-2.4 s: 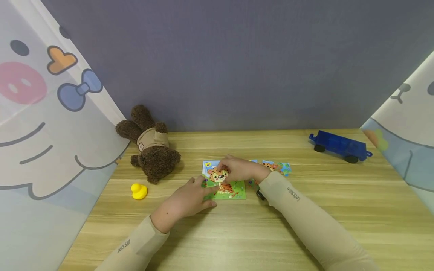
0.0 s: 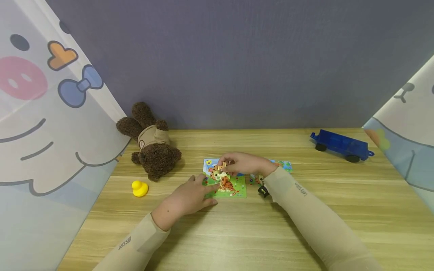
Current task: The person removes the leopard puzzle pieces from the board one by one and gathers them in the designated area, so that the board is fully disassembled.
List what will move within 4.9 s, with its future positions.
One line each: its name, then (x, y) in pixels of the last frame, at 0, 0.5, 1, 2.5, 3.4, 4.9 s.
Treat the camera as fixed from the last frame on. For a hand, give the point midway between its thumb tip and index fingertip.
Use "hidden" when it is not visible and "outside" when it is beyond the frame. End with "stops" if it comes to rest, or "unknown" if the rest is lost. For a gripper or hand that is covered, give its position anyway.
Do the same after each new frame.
leopard face puzzle piece: (222, 172) (232, 163) (252, 164) (268, 182) stops
left hand: (218, 197) (218, 198) (218, 198) (218, 197) (232, 197) (230, 199)
right hand: (219, 171) (228, 164) (251, 164) (270, 173) (235, 168) (229, 179)

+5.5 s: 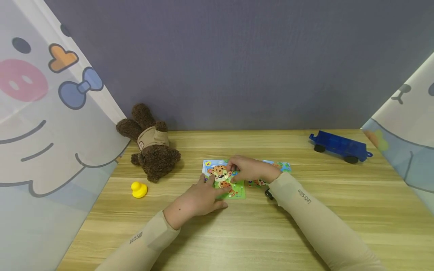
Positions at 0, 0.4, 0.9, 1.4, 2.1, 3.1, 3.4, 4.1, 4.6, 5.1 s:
blue and green pond puzzle piece: (235, 178) (236, 178) (236, 178) (234, 177) (260, 171) (291, 181) stops
right hand: (229, 180) (229, 178) (229, 175) (229, 173) (258, 166) (289, 179) stops

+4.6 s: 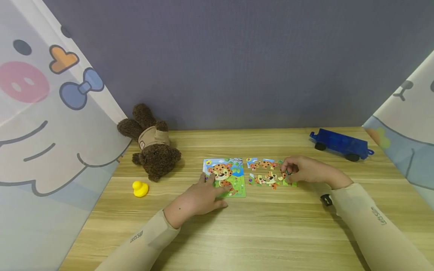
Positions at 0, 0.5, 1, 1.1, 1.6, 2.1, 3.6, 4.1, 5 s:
right hand: (287, 180) (287, 177) (265, 163) (259, 162) (231, 165) (210, 178) (210, 188) stops

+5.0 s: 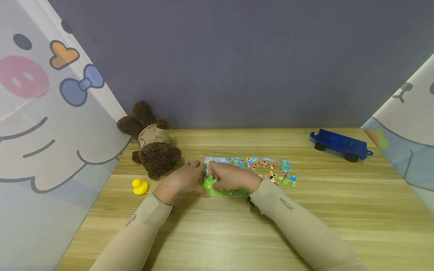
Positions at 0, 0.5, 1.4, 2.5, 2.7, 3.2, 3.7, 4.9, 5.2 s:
green grass corner puzzle piece: (210, 184) (211, 185) (221, 180) (257, 192) (258, 193) (259, 194) (256, 197) stops
right hand: (211, 186) (207, 187) (218, 175) (255, 189) (257, 192) (257, 194) (257, 191) (231, 170) (223, 175)

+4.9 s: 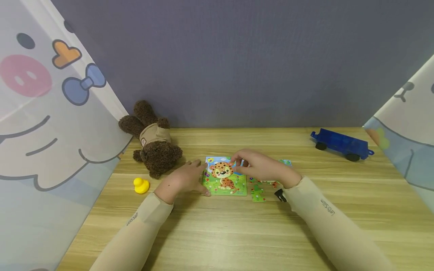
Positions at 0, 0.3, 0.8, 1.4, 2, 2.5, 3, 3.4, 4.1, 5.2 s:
right hand: (232, 169) (223, 174) (219, 184) (222, 189) (223, 190) (222, 191) (222, 189) (222, 188) (221, 186) (229, 176)

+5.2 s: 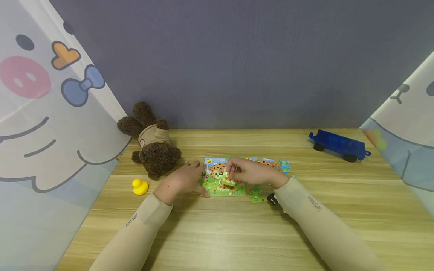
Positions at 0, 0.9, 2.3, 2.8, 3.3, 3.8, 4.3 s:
leopard paws puzzle piece: (228, 181) (265, 180) (277, 194) stops
right hand: (228, 177) (264, 175) (276, 191) (272, 181) (258, 176) (240, 179) (231, 187)

